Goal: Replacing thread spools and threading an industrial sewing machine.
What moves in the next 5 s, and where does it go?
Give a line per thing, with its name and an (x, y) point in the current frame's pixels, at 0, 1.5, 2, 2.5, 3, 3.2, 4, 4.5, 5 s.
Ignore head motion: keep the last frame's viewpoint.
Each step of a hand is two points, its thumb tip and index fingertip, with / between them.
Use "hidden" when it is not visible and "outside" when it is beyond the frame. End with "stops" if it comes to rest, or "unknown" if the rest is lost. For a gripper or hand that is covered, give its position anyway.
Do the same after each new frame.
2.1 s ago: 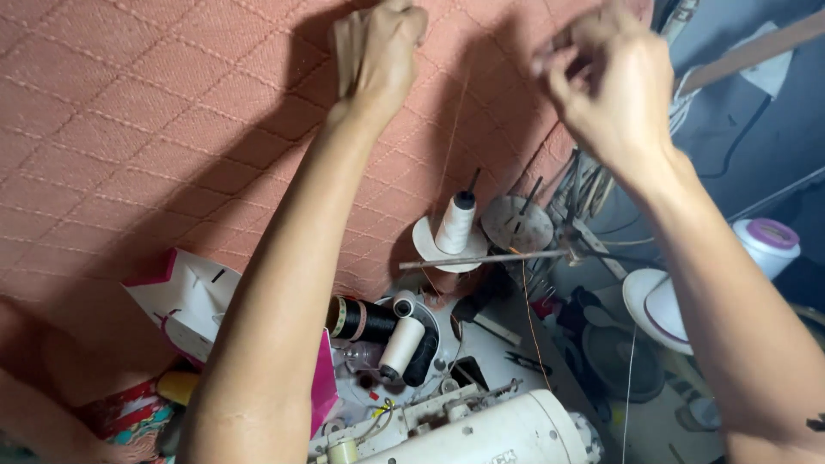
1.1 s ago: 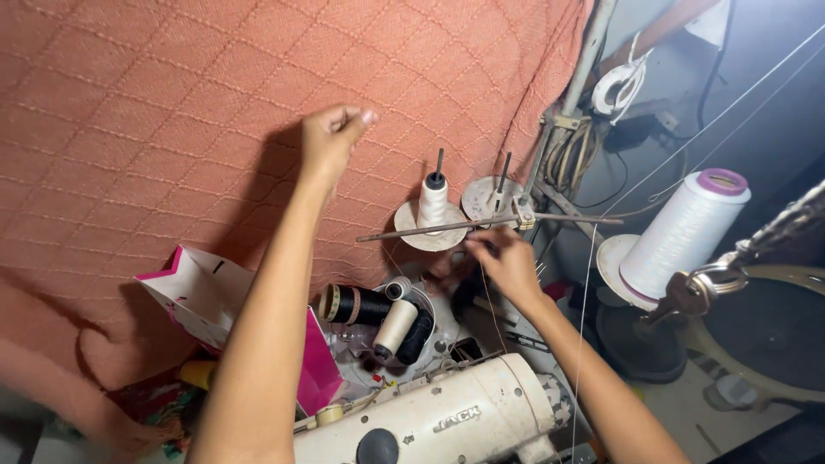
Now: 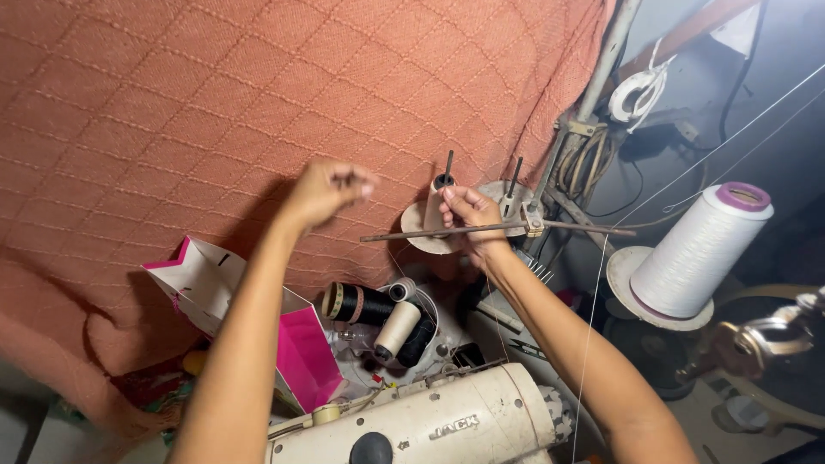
black thread snips: (526, 348) (526, 348) (517, 292) (503, 212) (466, 227) (497, 182) (482, 120) (468, 116) (468, 108)
orange thread strand: (412, 193) hidden (476, 234) (467, 216) (458, 206) (456, 195) (432, 106) (423, 110) (407, 115)
right hand: (443, 190)/(439, 190) (563, 377)/(557, 375) (535, 381)/(532, 366) (500, 222)/(500, 210) (458, 227)/(461, 229) (460, 186)/(466, 168) (456, 113)/(457, 112) (465, 111)/(460, 107) (440, 103)/(438, 121)

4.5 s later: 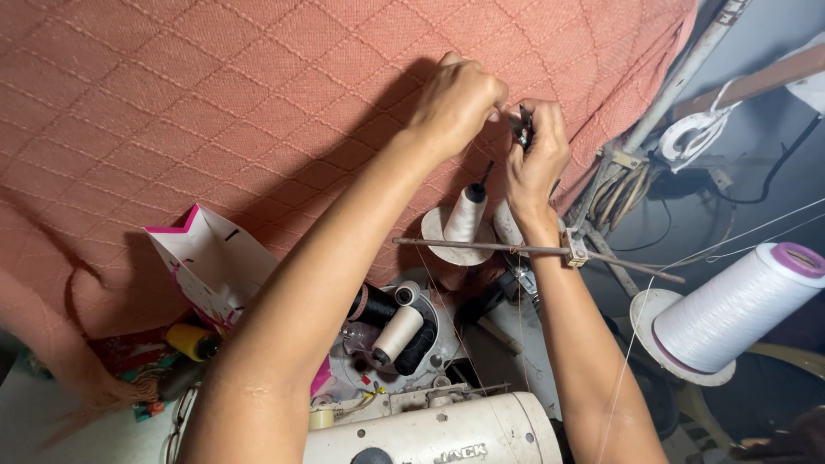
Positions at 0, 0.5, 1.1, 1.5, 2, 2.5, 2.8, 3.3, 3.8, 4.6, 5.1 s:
black thread snips: (522, 128) (523, 119) (511, 130) (519, 169) (557, 392) (545, 409) hidden hidden hidden (570, 432) (570, 432)
cream thread spool with black core: (397, 334) (397, 334) (397, 334) (397, 334) (397, 334) (405, 327) (399, 329) (435, 333) (468, 304) (418, 288) (458, 307)
orange thread strand: (504, 113) (489, 116) (488, 114) (482, 145) (530, 303) stops
left hand: (499, 113)/(485, 123) (488, 86)/(480, 65) (473, 100)/(477, 98) (459, 89)/(475, 88) (379, 154)/(400, 147) (405, 370)/(378, 339) (388, 356)/(377, 336) (424, 331)/(406, 335) (475, 312)/(459, 288) (429, 260)/(433, 271) (468, 277)/(474, 300)
right hand: (522, 121)/(516, 117) (496, 109)/(490, 127) (491, 115)/(496, 136) (496, 159)/(494, 165) (554, 404)/(546, 382) (588, 447)/(546, 409) (540, 410)/(533, 394) (447, 366)/(442, 306) (468, 322)/(473, 295) (522, 339)/(523, 326) (483, 307)/(488, 295)

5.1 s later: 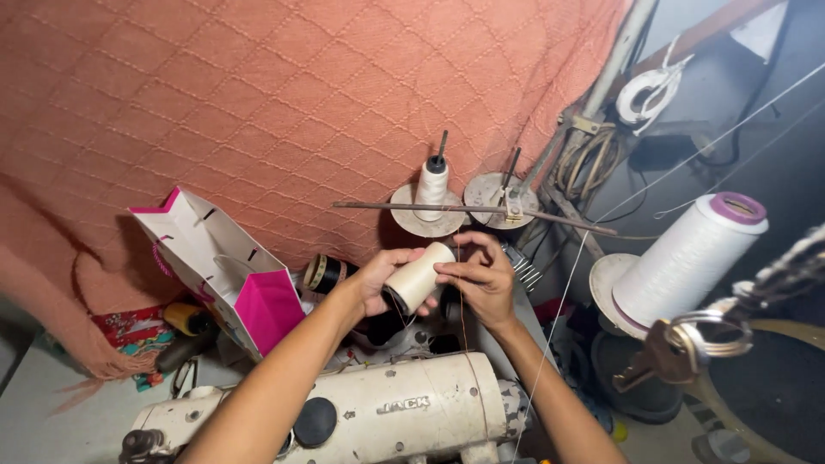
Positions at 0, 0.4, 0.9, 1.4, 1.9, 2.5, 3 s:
cream thread spool with black core: (418, 277) (405, 269) (401, 275) (404, 266) (436, 260) (502, 157) (511, 168)
left hand: (426, 248)/(436, 271) (421, 251)/(426, 256) (419, 261)/(417, 255) (421, 258)/(414, 241) (448, 275)/(436, 232) (424, 277)/(428, 245) (418, 289)/(425, 270)
right hand: (436, 275)/(439, 263) (484, 278)/(479, 290) (499, 294)/(504, 284) (443, 267)/(447, 270) (459, 257)/(456, 266) (477, 174)/(483, 170) (489, 181)/(493, 185)

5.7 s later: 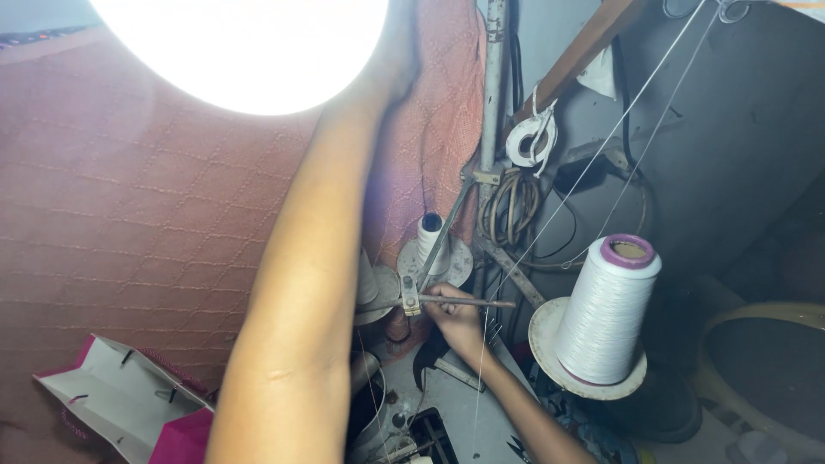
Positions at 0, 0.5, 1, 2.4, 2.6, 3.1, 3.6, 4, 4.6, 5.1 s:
orange thread strand: hidden hidden (368, 246) (370, 264) (370, 264) (390, 259) (375, 262) (386, 260) stops
right hand: (424, 300)/(423, 300) (424, 314)/(421, 313) (434, 301)/(437, 298) (423, 256)/(420, 251) (409, 262)/(413, 257) (425, 248)/(421, 248) (428, 238)/(430, 243) (395, 241)/(393, 243) (393, 206)/(392, 213) (393, 218)/(392, 217)

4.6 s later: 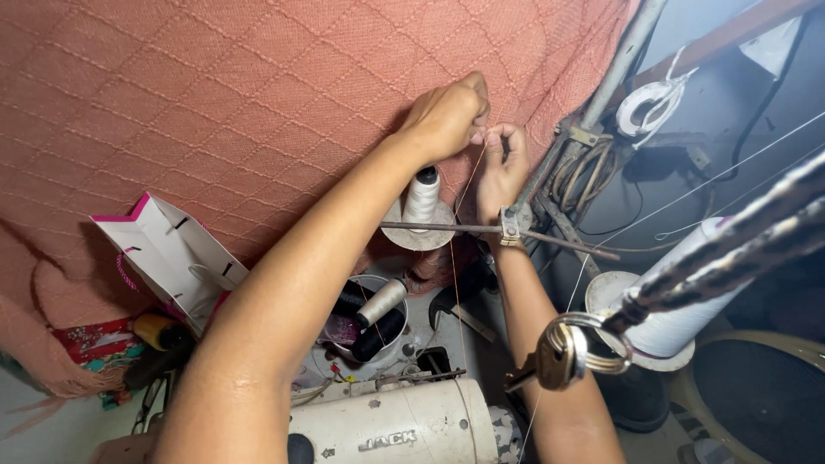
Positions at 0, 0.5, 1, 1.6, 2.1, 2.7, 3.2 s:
orange thread strand: (469, 178) (459, 186) (466, 179) (452, 211) (458, 201) (457, 202) (475, 383)
left hand: (476, 131)/(480, 122) (461, 123)/(473, 126) (500, 126)/(498, 128) (498, 118)/(497, 130) (495, 126)/(501, 130) (451, 146)/(490, 113) outside/(345, 442)
right hand: (493, 131)/(489, 138) (476, 147)/(475, 146) (528, 146)/(533, 143) (539, 144)/(551, 145) (516, 142)/(521, 140) (561, 256)/(566, 243) (562, 439)/(559, 430)

